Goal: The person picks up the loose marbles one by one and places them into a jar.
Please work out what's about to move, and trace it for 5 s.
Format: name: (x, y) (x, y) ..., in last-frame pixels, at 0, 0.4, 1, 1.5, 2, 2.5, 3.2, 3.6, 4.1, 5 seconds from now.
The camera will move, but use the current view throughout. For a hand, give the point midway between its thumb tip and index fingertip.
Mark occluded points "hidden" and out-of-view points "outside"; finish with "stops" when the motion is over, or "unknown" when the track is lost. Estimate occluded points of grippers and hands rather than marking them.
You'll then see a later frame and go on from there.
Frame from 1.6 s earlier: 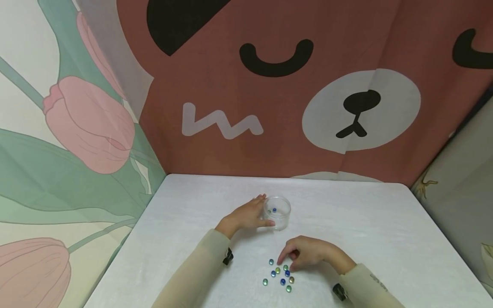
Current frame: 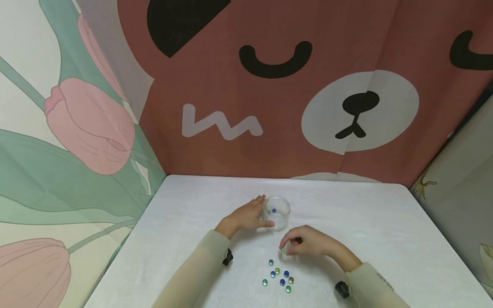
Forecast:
green glass marble: (283, 252) (283, 241) (284, 219) (281, 209) (281, 208) (270, 211) stops
right hand: (286, 252) (286, 242) (286, 221) (283, 210) (283, 207) (284, 205) (282, 229) (273, 253) (271, 259) (272, 263)

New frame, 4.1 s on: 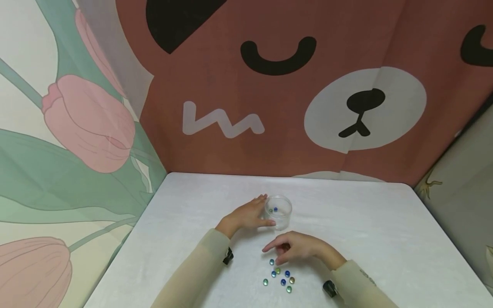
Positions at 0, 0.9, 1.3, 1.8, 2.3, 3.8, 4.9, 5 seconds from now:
light blue glass marble: (272, 262) (272, 262) (272, 262) (272, 262) (272, 261) (275, 244) (284, 209) (284, 209)
right hand: (272, 259) (273, 263) (273, 264) (274, 264) (274, 264) (277, 248) (286, 208) (286, 208)

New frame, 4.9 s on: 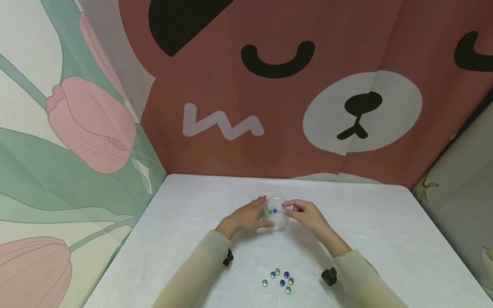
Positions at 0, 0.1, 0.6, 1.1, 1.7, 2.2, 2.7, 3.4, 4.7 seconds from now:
light blue glass marble: (283, 210) (284, 210) (283, 209) (283, 227) stops
right hand: (285, 209) (285, 209) (285, 208) (285, 207) (287, 209) (291, 216) (293, 226) (296, 255) (291, 279)

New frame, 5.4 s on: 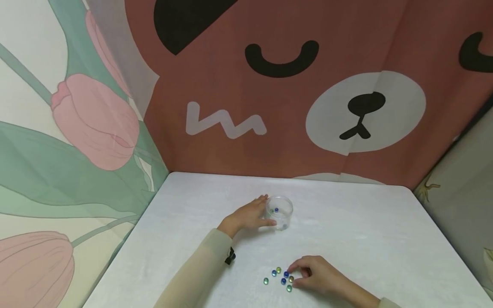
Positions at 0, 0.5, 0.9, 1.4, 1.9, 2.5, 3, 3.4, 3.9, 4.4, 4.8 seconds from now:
amber glass marble: (291, 279) (291, 278) (292, 277) (292, 275) (292, 267) (295, 249) (292, 231) (290, 216) (286, 209) stops
right hand: (291, 280) (289, 281) (290, 281) (291, 278) (292, 269) (295, 250) (293, 232) (292, 218) (286, 209) stops

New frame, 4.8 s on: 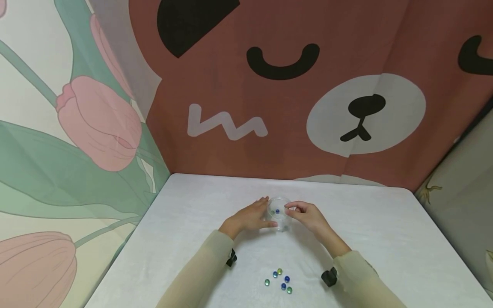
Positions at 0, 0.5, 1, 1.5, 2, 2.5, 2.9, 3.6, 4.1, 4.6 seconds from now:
right hand: (288, 210) (287, 207) (288, 208) (288, 216) (288, 229) (290, 245) (287, 259) (280, 270) stops

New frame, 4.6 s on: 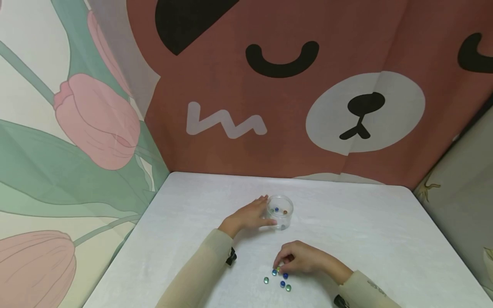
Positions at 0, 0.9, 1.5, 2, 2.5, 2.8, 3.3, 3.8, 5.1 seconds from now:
yellow-green glass marble: (278, 269) (277, 257) (279, 235) (283, 220) (284, 210) (283, 208) (283, 207) (274, 213) (274, 213)
right hand: (279, 271) (279, 258) (282, 236) (285, 223) (285, 211) (285, 208) (285, 206) (285, 204) (286, 222)

